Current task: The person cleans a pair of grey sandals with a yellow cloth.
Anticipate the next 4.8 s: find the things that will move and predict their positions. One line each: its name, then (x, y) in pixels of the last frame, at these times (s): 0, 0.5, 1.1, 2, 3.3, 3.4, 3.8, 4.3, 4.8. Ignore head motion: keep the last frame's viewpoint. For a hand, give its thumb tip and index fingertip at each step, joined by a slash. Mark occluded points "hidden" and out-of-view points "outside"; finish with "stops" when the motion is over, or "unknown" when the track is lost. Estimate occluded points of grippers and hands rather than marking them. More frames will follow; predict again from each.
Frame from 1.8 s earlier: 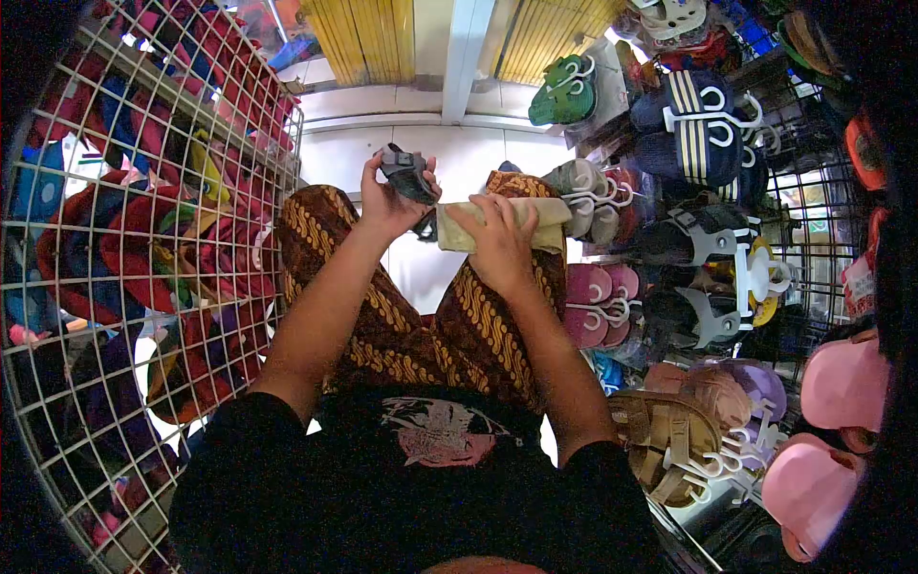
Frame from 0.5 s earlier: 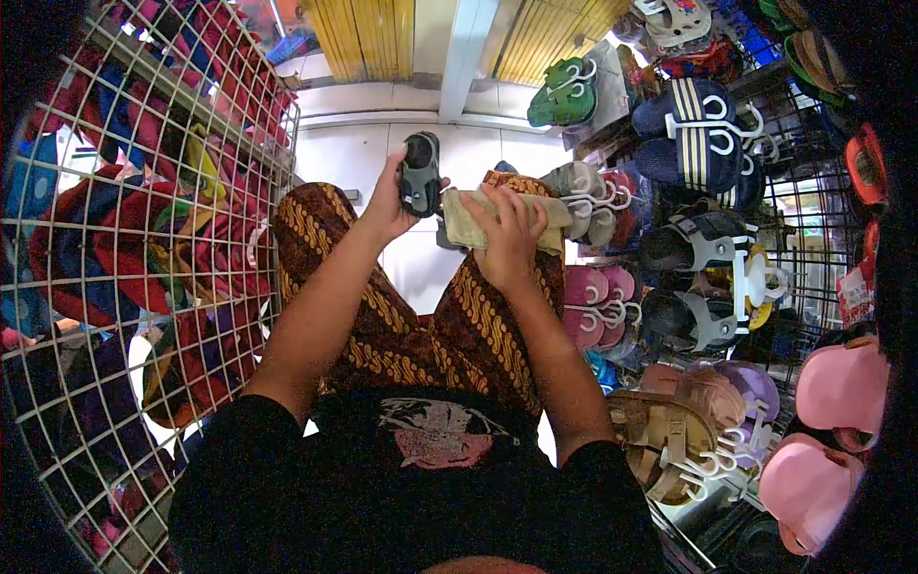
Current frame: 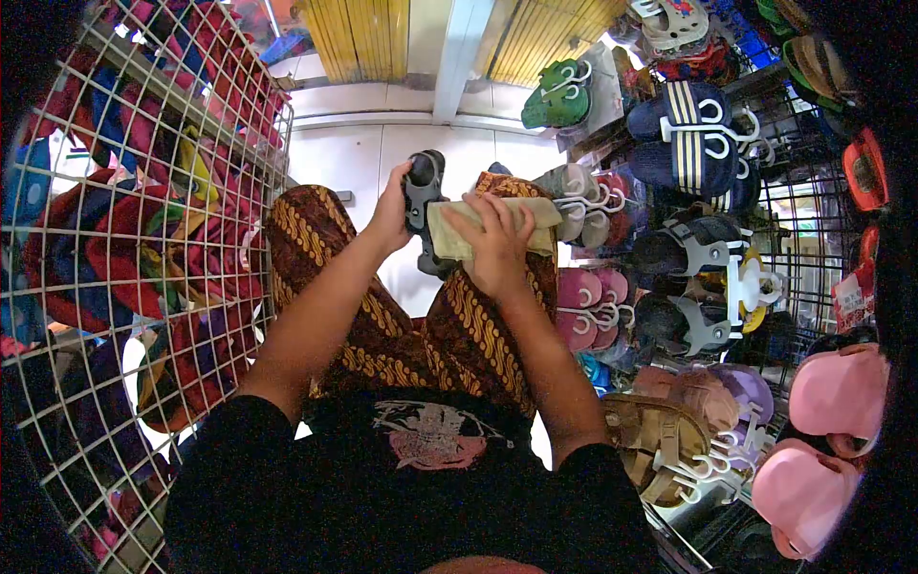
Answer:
pair of grey sandals: (423, 201) (421, 203) (437, 244) (432, 219) (443, 237) (444, 239) (434, 248) (431, 232) (438, 216)
yellow cloth: (491, 227) (489, 227) (513, 214) (509, 219) (489, 211) (490, 209) (487, 213) (493, 213) (504, 214)
left hand: (405, 162)/(435, 177) (407, 167)/(433, 185) (453, 207)/(458, 227) (430, 179)/(447, 199) (450, 200)/(448, 207) (451, 203)/(453, 203) (449, 205)/(451, 203) (445, 185)/(437, 196) (434, 174)/(434, 194)
right hand: (470, 250)/(449, 210) (467, 249)/(448, 210) (485, 228)/(486, 186) (483, 232)/(481, 189) (480, 231)/(460, 186) (480, 229)/(457, 186) (478, 233)/(457, 192) (475, 224)/(461, 193) (478, 220)/(469, 190)

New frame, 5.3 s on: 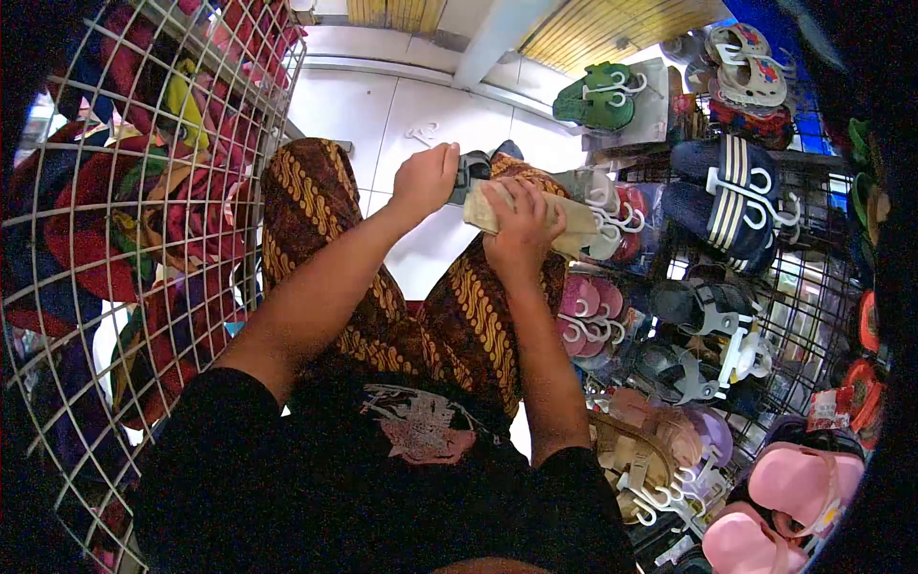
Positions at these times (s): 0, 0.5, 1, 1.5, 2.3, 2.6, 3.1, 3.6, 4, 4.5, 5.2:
pair of grey sandals: (468, 177) (459, 196) (452, 168) (454, 165) (455, 153) (458, 153) (459, 153) (408, 122) (430, 120) (455, 154) (473, 311)
yellow cloth: (528, 217) (531, 218) (529, 217) (521, 220) (522, 214) (524, 212) (525, 213) (521, 210) (512, 201) (514, 199) (535, 348)
left hand: (454, 146)/(448, 165) (464, 155)/(454, 169) (429, 118)/(471, 146) (453, 135)/(469, 155) (458, 143)/(466, 144) (452, 149)/(468, 140) (447, 158)/(462, 141) (360, 96)/(414, 98) (380, 85)/(433, 87) (432, 101)/(475, 137) (469, 247)/(486, 296)
right hand: (497, 221)/(489, 187) (503, 221)/(492, 187) (500, 230)/(495, 187) (495, 228)/(479, 196) (495, 222)/(494, 191) (499, 219)/(494, 184) (498, 218)/(494, 184) (490, 223)/(501, 186) (476, 225)/(478, 187) (475, 222)/(480, 190) (511, 361)/(519, 335)

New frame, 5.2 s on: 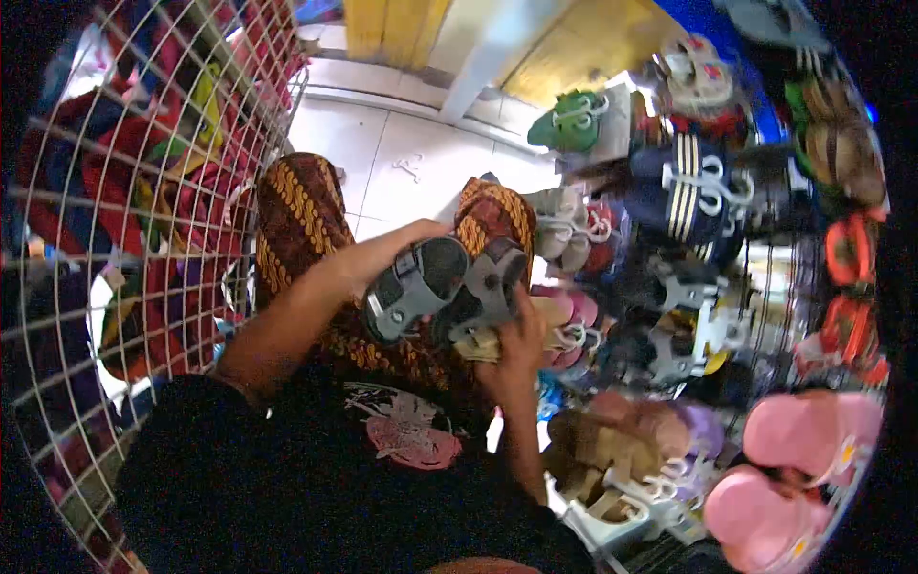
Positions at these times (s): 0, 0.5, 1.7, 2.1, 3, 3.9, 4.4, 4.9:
pair of grey sandals: (445, 290) (448, 327) (443, 345) (443, 342) (457, 352) (443, 354) (440, 352) (429, 342)
yellow cloth: (505, 330) (509, 394) (538, 372) (541, 376) (539, 375) (541, 373) (536, 365) (502, 356)
left hand: (440, 226)/(456, 272) (451, 274)/(483, 294) (463, 329)/(486, 318) (458, 329)/(487, 322) (471, 342)/(498, 329) (465, 333)/(484, 318) (462, 328)/(483, 323) (451, 340)/(473, 308)
right hand: (483, 345)/(489, 316) (511, 405)/(505, 375) (513, 377)/(515, 346) (503, 377)/(499, 351) (504, 367)/(529, 341) (491, 330)/(521, 339) (482, 311)/(514, 322) (492, 378)/(495, 329)

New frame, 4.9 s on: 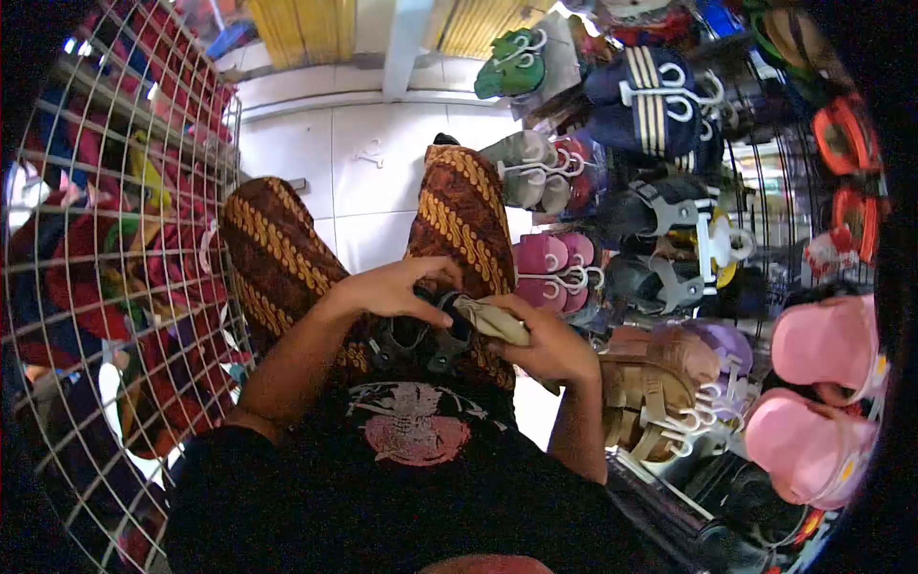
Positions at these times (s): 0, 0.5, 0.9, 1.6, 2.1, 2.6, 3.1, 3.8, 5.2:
pair of grey sandals: (423, 330) (421, 295) (427, 291) (430, 289) (429, 291) (432, 288) (431, 293) (433, 294) (432, 257)
yellow cloth: (499, 324) (478, 281) (480, 334) (502, 330) (500, 332) (504, 335) (507, 336) (504, 337) (508, 319)
left hand: (444, 322)/(458, 282) (432, 266)/(453, 244) (434, 251)/(451, 238) (436, 254)/(453, 239) (437, 253)/(453, 239) (439, 254)/(456, 240) (442, 258)/(459, 242) (438, 257)/(457, 240) (408, 220)/(411, 207)
right hand: (495, 350)/(485, 299) (489, 298)/(476, 254) (485, 345)/(471, 311) (507, 352)/(476, 308) (501, 352)/(476, 312) (506, 350)/(482, 310) (507, 355)/(483, 313) (505, 348)/(482, 310) (508, 321)/(507, 299)

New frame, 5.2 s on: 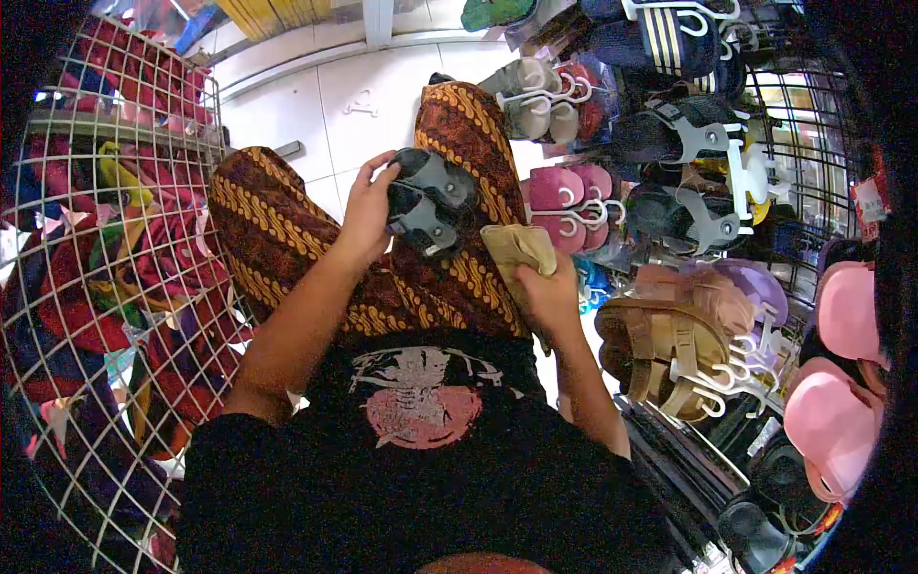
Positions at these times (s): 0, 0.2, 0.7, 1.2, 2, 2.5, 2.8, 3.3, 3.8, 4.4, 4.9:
pair of grey sandals: (429, 202) (428, 200) (430, 207) (395, 136) (308, 35) (294, 52) (307, 50) (322, 56) (318, 46) (314, 53) (326, 60)
yellow cloth: (519, 264) (517, 250) (515, 237) (516, 239) (416, 41) (359, 55) (357, 56) (367, 68) (365, 73) (366, 65) (372, 40)
left hand: (397, 166)/(400, 151) (396, 164)/(401, 150) (408, 165)/(416, 181) (355, 130)/(381, 128) (258, 38)/(279, 41) (264, 47)/(269, 60) (286, 48)/(286, 61) (300, 53)/(305, 65) (312, 48)/(299, 53) (296, 46)/(286, 51) (311, 49)/(306, 42)
right hand: (519, 267)/(517, 241) (517, 253)/(516, 234) (515, 240)/(518, 223) (512, 243)/(519, 229) (391, 19)/(388, 21) (342, 33)/(352, 51) (337, 31)/(343, 51) (347, 37)/(356, 56) (345, 44)/(356, 62) (347, 42)/(366, 55) (357, 36)/(380, 39)

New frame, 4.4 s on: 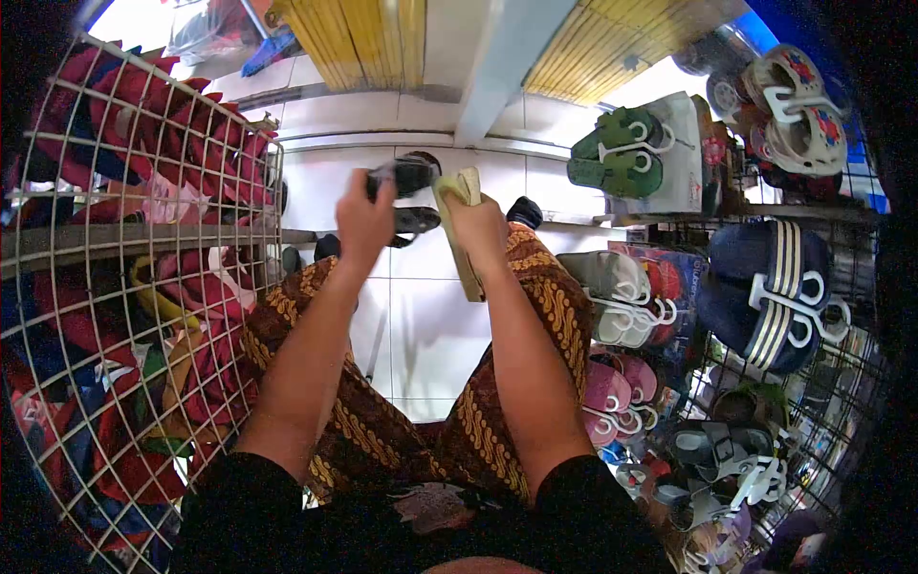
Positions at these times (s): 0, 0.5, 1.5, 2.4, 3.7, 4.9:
pair of grey sandals: (406, 195) (418, 209) (408, 215) (409, 219) (378, 178) (386, 180)
yellow cloth: (462, 227) (475, 194) (475, 211) (477, 219) (459, 234) (449, 240)
left hand: (386, 179)/(372, 178) (403, 189)/(397, 172) (396, 198)/(398, 170) (400, 196)/(399, 179) (343, 177)/(362, 178) (357, 183)/(365, 186)
right hand: (448, 193)/(463, 207) (460, 186)/(484, 193) (459, 218)/(452, 192) (449, 209)/(477, 207) (458, 187)/(452, 184) (434, 201)/(443, 191)

